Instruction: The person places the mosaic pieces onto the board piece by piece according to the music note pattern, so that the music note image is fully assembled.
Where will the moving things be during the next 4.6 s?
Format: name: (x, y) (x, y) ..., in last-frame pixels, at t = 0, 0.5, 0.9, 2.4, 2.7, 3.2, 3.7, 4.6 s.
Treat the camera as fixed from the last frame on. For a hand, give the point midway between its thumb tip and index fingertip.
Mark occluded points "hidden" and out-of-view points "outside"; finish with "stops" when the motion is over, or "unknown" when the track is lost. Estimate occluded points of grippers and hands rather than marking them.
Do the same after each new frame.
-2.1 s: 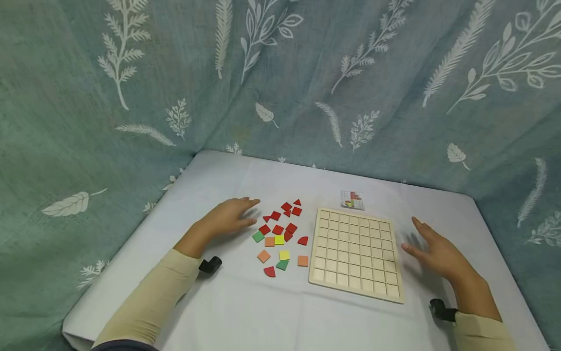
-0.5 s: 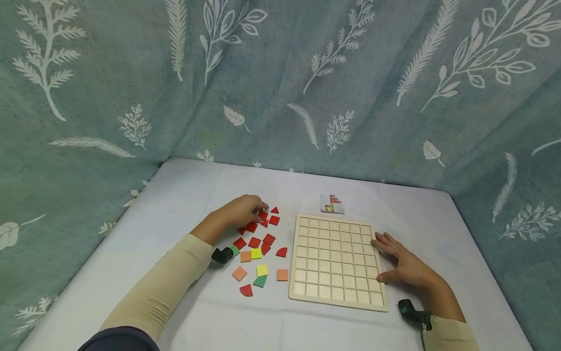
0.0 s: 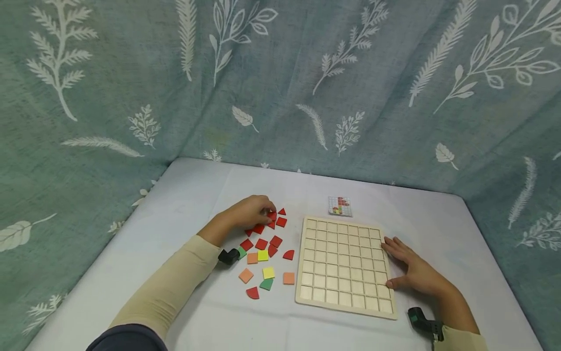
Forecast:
red square tile: (273, 215) (286, 215) (302, 220) (339, 227) stops
red triangle tile: (281, 212) (281, 212) (281, 212) (281, 212) (281, 212) (281, 212) (281, 212) (299, 205)
left hand: (264, 216) (279, 217) (293, 221) (330, 229) (332, 230) (328, 225) (284, 199) (290, 208)

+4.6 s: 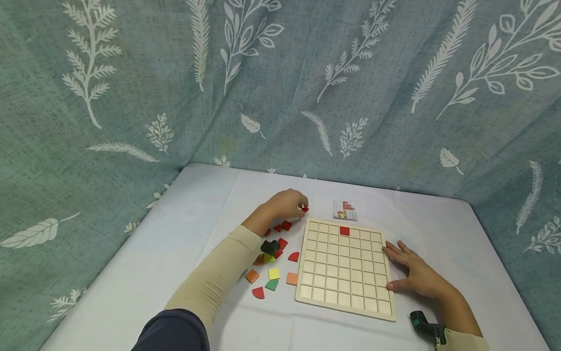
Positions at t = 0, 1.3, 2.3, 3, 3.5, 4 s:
red triangle tile: (304, 209) (354, 229) stops
left hand: (296, 211) (344, 232) (344, 235) (343, 234) (341, 234) (320, 220)

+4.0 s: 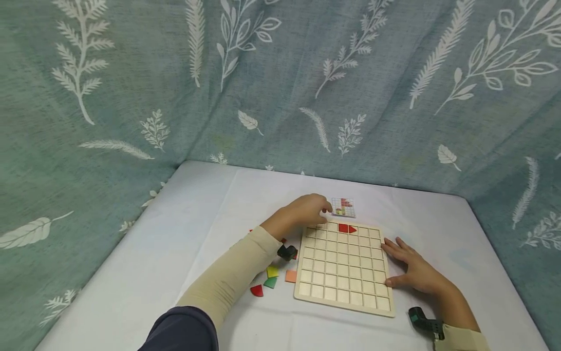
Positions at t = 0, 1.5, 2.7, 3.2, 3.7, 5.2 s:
red square tile: hidden (286, 223) (336, 236) (342, 239) stops
left hand: (318, 217) (280, 225) (328, 239) (334, 242) (336, 240) (326, 238)

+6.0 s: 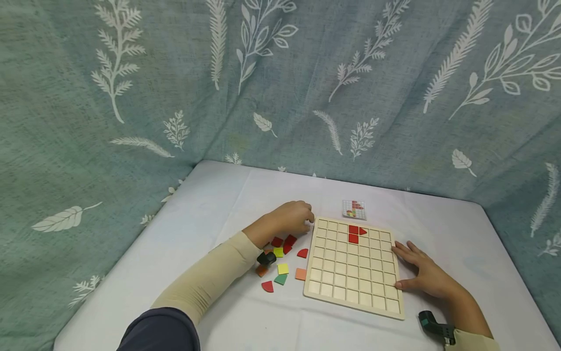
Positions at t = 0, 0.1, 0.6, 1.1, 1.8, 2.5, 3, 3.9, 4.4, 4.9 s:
red square tile: (290, 240) (290, 240) (290, 240) (292, 234) (299, 234) (334, 233) (354, 237) (365, 240) stops
left hand: (301, 227) (296, 228) (283, 240) (285, 239) (290, 235) (325, 234) (345, 238) (356, 243) (356, 244) (351, 242)

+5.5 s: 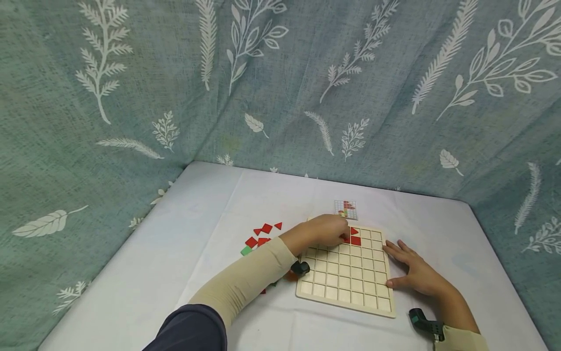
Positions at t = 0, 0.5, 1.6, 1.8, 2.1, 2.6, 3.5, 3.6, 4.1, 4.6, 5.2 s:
red triangle tile: (279, 225) hidden (279, 223) (280, 223) (287, 222) (316, 221) (362, 236) (364, 236) (367, 240) stops
left hand: (330, 240) (309, 231) (270, 228) (272, 226) (277, 224) (307, 224) (351, 240) (352, 240) (356, 245) stops

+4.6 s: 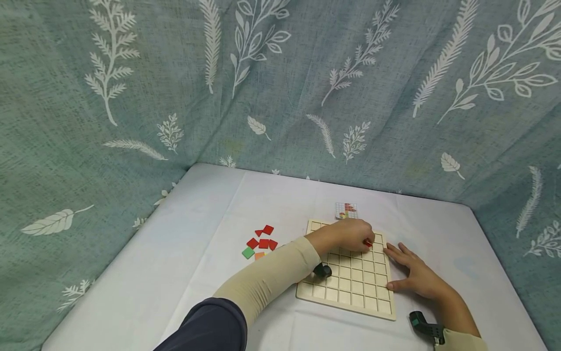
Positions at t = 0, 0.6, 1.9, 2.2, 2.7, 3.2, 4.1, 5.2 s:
left hand: (357, 249) (360, 248) (354, 247) (354, 247) (352, 244) (333, 236) (281, 227) (261, 230)

